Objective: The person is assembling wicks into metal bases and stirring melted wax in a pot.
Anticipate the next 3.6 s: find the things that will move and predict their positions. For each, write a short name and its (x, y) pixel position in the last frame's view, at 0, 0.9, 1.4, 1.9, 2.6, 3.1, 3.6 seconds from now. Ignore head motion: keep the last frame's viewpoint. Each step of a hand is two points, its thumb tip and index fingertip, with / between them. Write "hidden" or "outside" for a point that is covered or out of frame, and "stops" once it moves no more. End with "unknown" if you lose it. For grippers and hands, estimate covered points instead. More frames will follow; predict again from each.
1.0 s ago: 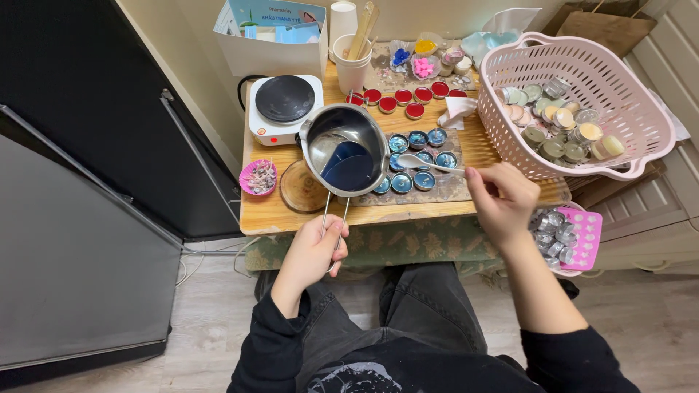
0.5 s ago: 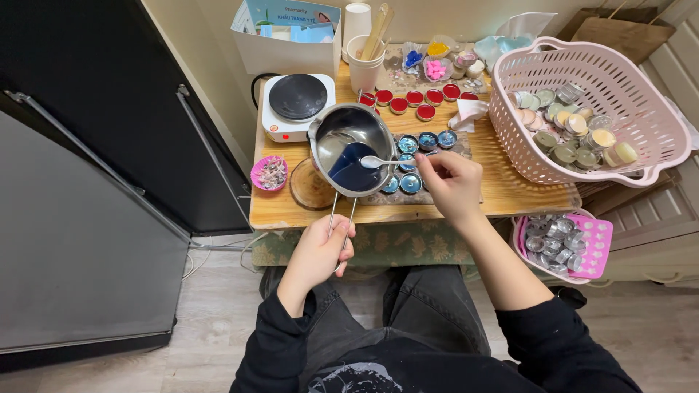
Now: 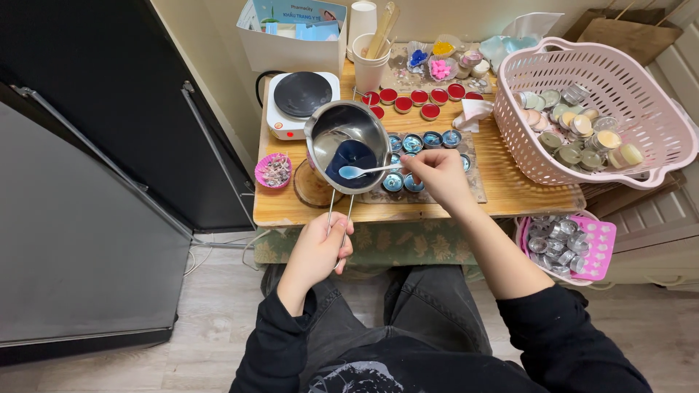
steel melting pot with wire handle: (347, 148) (329, 138) (316, 134) (312, 135) (316, 136) (336, 136) (342, 135)
white plastic spoon: (370, 170) (368, 147) (387, 124) (392, 133) (395, 126) (372, 146) (370, 148)
left hand: (344, 220)/(351, 233) (334, 210)/(343, 222) (325, 206)/(334, 220) (321, 207)/(330, 222) (322, 208)/(332, 223) (340, 208)/(348, 222) (345, 208)/(353, 224)
right hand: (404, 158)/(404, 171) (402, 132)/(403, 149) (424, 113)/(424, 129) (423, 123)/(424, 137) (418, 132)/(425, 138) (404, 140)/(408, 149) (406, 136)/(406, 152)

